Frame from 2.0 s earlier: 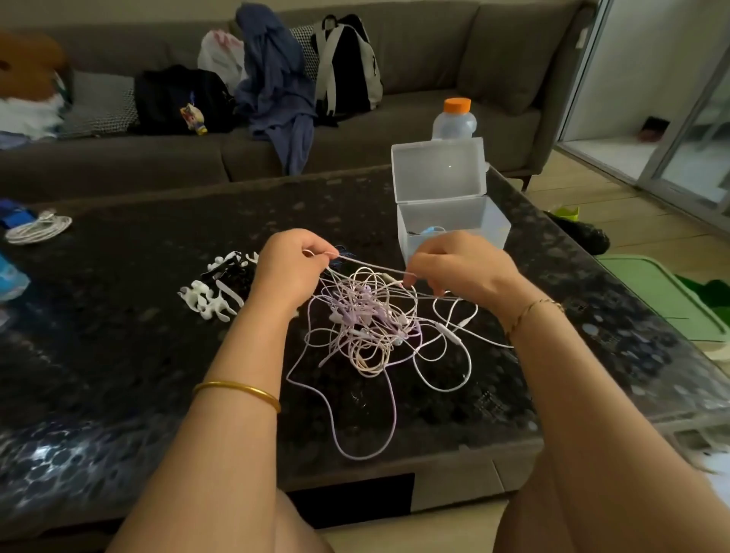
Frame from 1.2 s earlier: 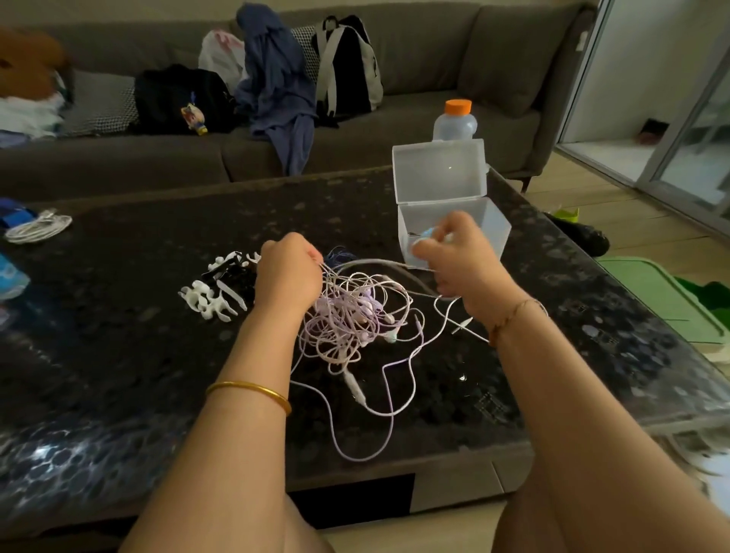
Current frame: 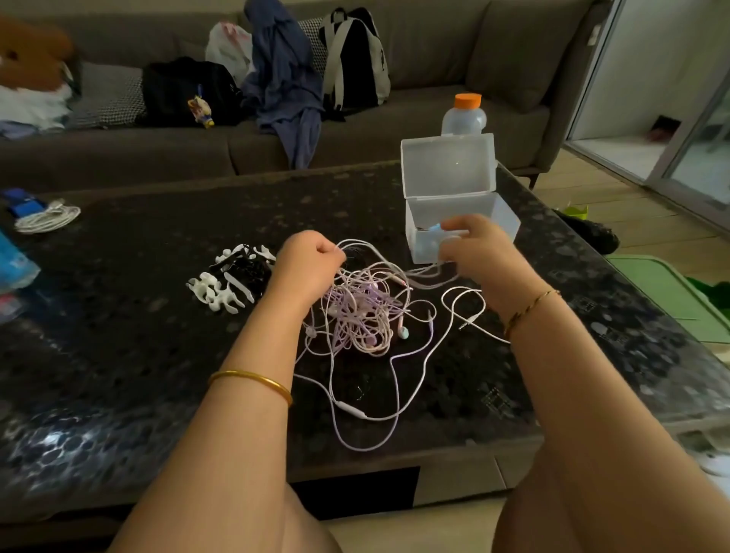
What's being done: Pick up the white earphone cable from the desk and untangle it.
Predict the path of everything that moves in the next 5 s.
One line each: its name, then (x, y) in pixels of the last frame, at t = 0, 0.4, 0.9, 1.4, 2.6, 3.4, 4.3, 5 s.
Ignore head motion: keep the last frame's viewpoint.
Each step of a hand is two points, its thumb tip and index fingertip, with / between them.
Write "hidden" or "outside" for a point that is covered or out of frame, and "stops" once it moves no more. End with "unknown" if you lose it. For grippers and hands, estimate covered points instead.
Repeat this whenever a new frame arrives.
white earphone cable: (431, 299) (428, 297) (401, 326) (437, 286) (440, 285) (468, 290) (472, 278) (452, 292)
tangled purple and pink earphones: (362, 310) (364, 308) (363, 306) (377, 304) (375, 298) (356, 301) (350, 300) (358, 301)
left hand: (342, 251)/(342, 265) (339, 247)/(348, 254) (360, 235)/(364, 235) (362, 250)/(377, 240) (346, 234)/(354, 234) (348, 242)/(357, 251) (341, 283)/(348, 246) (341, 263)/(357, 247)
right hand: (438, 247)/(438, 223) (421, 262)/(435, 229) (356, 289)/(371, 300) (428, 247)/(434, 252) (434, 231)/(431, 239) (476, 208)/(459, 223) (494, 212)/(487, 194) (405, 215)/(405, 225)

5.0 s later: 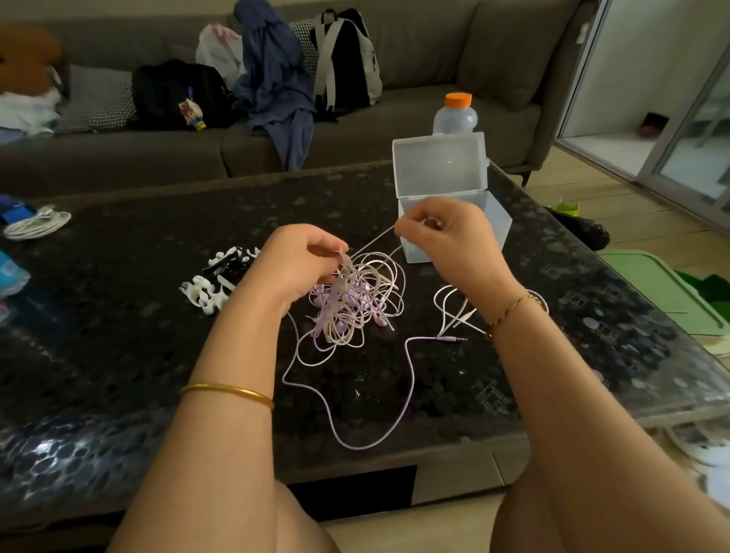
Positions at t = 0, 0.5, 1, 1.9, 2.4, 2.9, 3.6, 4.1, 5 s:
white earphone cable: (445, 291) (456, 286) (454, 292) (444, 294) (456, 289) (465, 306) (455, 320) (451, 310) (445, 305)
tangled purple and pink earphones: (351, 301) (360, 291) (361, 294) (370, 306) (367, 312) (370, 304) (370, 302) (382, 295) (373, 292)
left hand: (333, 264)/(349, 248) (321, 247)/(322, 261) (288, 227)/(298, 235) (390, 248)/(377, 245) (350, 268)/(357, 268) (318, 249)/(333, 246) (337, 254)/(346, 243) (367, 258)/(368, 257) (347, 228)/(355, 228)
right hand: (396, 215)/(396, 225) (463, 188)/(457, 187) (404, 238)/(424, 252) (406, 212)/(399, 225) (467, 209)/(456, 220) (473, 278)/(486, 275) (382, 259)/(382, 267) (411, 204)/(408, 209) (413, 203)/(408, 211)

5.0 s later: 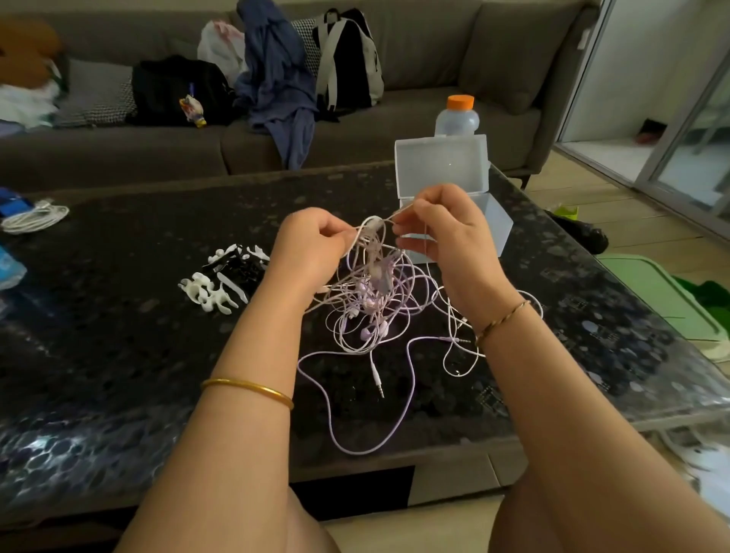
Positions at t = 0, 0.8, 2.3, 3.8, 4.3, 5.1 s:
white earphone cable: (447, 306) (448, 308) (452, 314) (453, 318) (463, 319) (487, 324)
tangled purple and pink earphones: (374, 292) (370, 301) (373, 308) (383, 310) (383, 307) (363, 318)
left hand: (349, 227)/(357, 228) (386, 254)/(388, 239) (361, 243)/(369, 233) (392, 252)/(395, 252) (357, 259)/(369, 263) (414, 313)/(418, 289)
right hand: (417, 203)/(412, 211) (420, 200)/(416, 205) (433, 222)/(424, 221) (427, 218)/(421, 223) (456, 215)/(447, 214) (519, 273)/(515, 275)

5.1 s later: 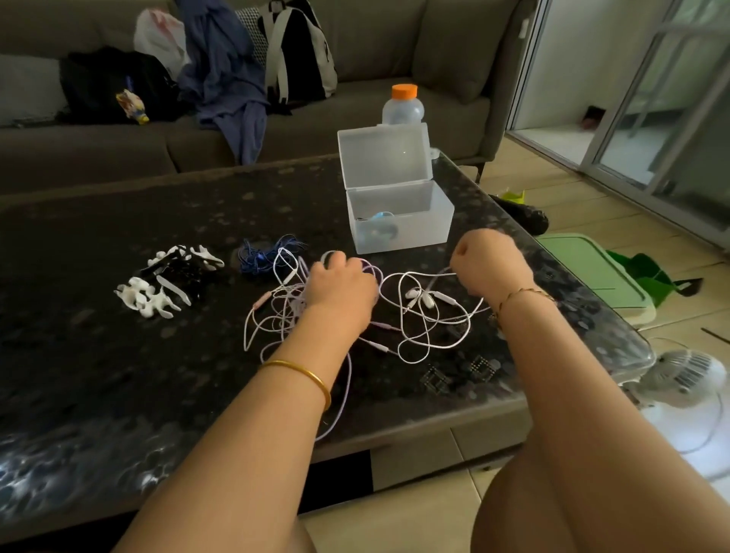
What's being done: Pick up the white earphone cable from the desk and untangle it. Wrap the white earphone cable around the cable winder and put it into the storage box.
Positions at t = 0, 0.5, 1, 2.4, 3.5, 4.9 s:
white earphone cable: (431, 308) (423, 313) (431, 328) (457, 289) (437, 294) (438, 293)
tangled purple and pink earphones: (302, 310) (289, 308) (328, 312) stops
left hand: (360, 302)/(364, 279) (358, 293)/(356, 274) (386, 269)/(396, 264) (441, 230)/(448, 210) (417, 252)/(434, 248) (395, 222)/(416, 219)
right hand: (456, 256)/(454, 258) (428, 263)/(414, 251) (410, 297)/(410, 288) (472, 169)/(473, 171) (433, 208)/(415, 208) (416, 194)/(410, 208)

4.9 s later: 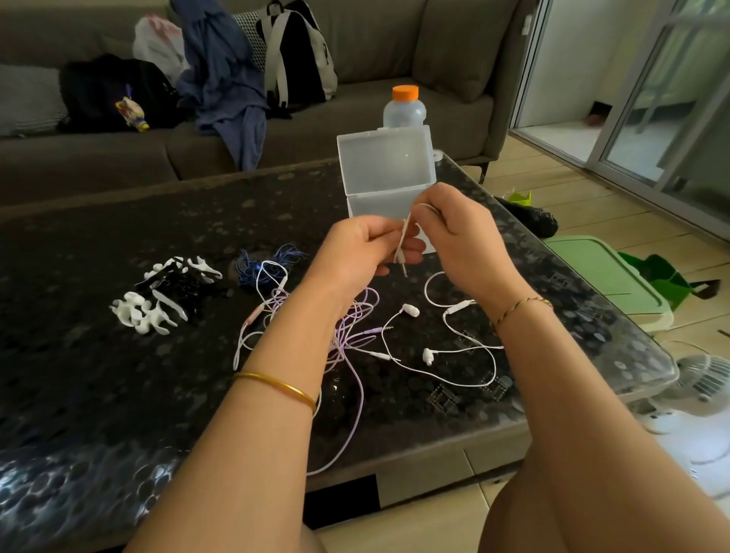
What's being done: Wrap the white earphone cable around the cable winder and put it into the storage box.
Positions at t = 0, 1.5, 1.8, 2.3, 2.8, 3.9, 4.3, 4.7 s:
white earphone cable: (445, 308) (415, 307) (412, 305) (426, 295) (418, 305) (410, 309) (442, 306) (400, 291)
left hand: (398, 233)/(420, 230) (380, 242)/(406, 241) (357, 210)/(367, 193) (386, 234)/(401, 235) (364, 210)/(377, 200) (351, 205)/(362, 201) (381, 231)/(401, 249) (341, 203)/(354, 193)
right hand: (420, 203)/(414, 218) (405, 209)/(399, 216) (371, 248)/(365, 266) (413, 211)/(404, 218) (377, 247)/(371, 260) (367, 267)/(364, 285) (400, 213)/(403, 221) (371, 264)/(363, 278)

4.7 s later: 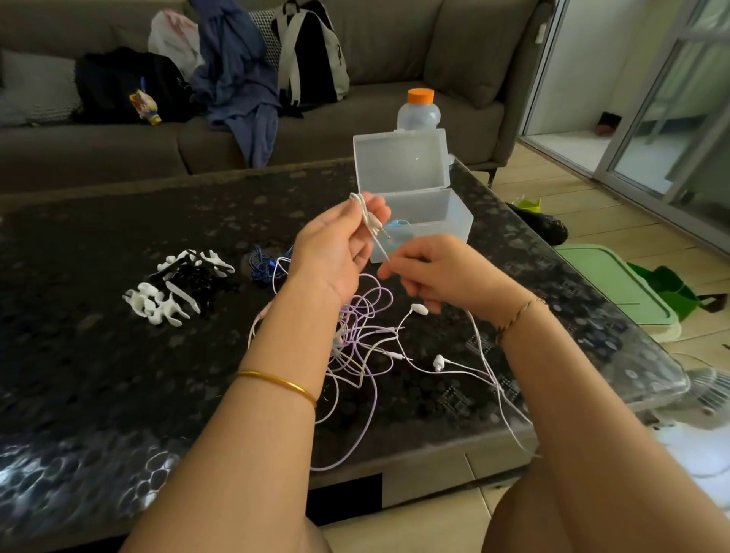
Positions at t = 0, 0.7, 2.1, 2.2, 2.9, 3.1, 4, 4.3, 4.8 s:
white earphone cable: (416, 291) (399, 247) (391, 229) (398, 230) (373, 230) (385, 238) (270, 272) (232, 277) (200, 274)
left hand: (361, 201)/(376, 192) (394, 218)/(414, 221) (392, 226)/(392, 220) (398, 224)/(407, 234) (376, 225)/(383, 219) (392, 235)/(399, 249) (258, 263)/(274, 254) (227, 274)/(237, 264) (193, 264)/(193, 261)
right hand: (389, 264)/(380, 277) (411, 218)/(400, 224) (399, 241)/(400, 260) (415, 224)/(413, 235) (375, 254)/(377, 267) (386, 244)/(393, 241) (264, 255)/(258, 250) (226, 259)/(218, 259) (184, 258)/(181, 258)

